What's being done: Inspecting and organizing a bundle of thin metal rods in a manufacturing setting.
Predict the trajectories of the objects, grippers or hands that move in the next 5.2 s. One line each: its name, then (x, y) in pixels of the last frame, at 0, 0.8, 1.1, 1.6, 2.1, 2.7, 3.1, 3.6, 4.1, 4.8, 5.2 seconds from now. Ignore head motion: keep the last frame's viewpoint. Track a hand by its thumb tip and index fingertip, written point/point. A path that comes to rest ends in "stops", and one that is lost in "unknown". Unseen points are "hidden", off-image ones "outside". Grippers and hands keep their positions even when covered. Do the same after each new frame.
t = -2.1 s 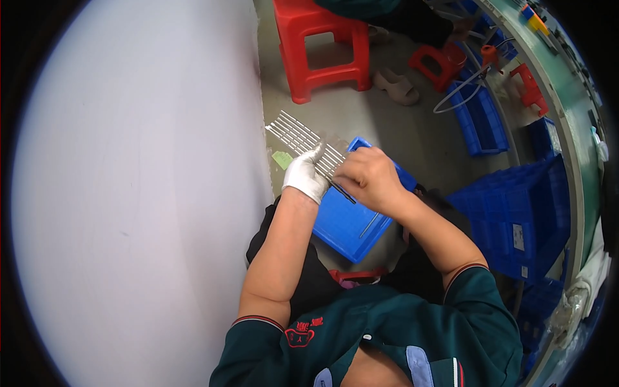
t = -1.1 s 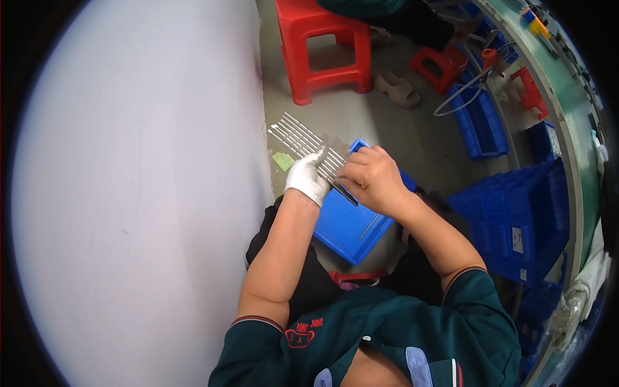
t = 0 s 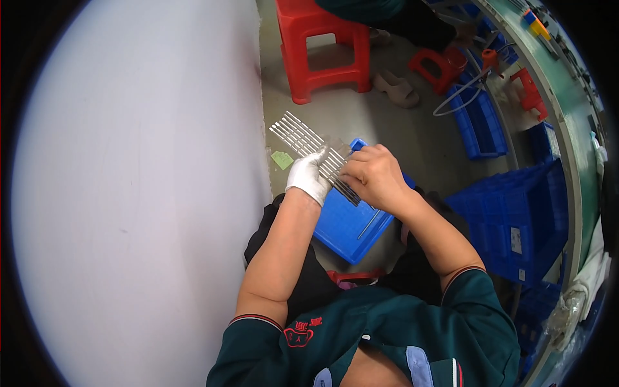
right hand: (347, 177)/(349, 175) (349, 176)/(350, 173) (356, 168)/(358, 164) (354, 174)/(355, 170) (356, 165)/(358, 163) (359, 163)/(360, 161) (359, 162)/(361, 159) (357, 167)/(357, 164) (360, 164)/(363, 161) (358, 173)/(358, 169) (357, 170)/(358, 166)

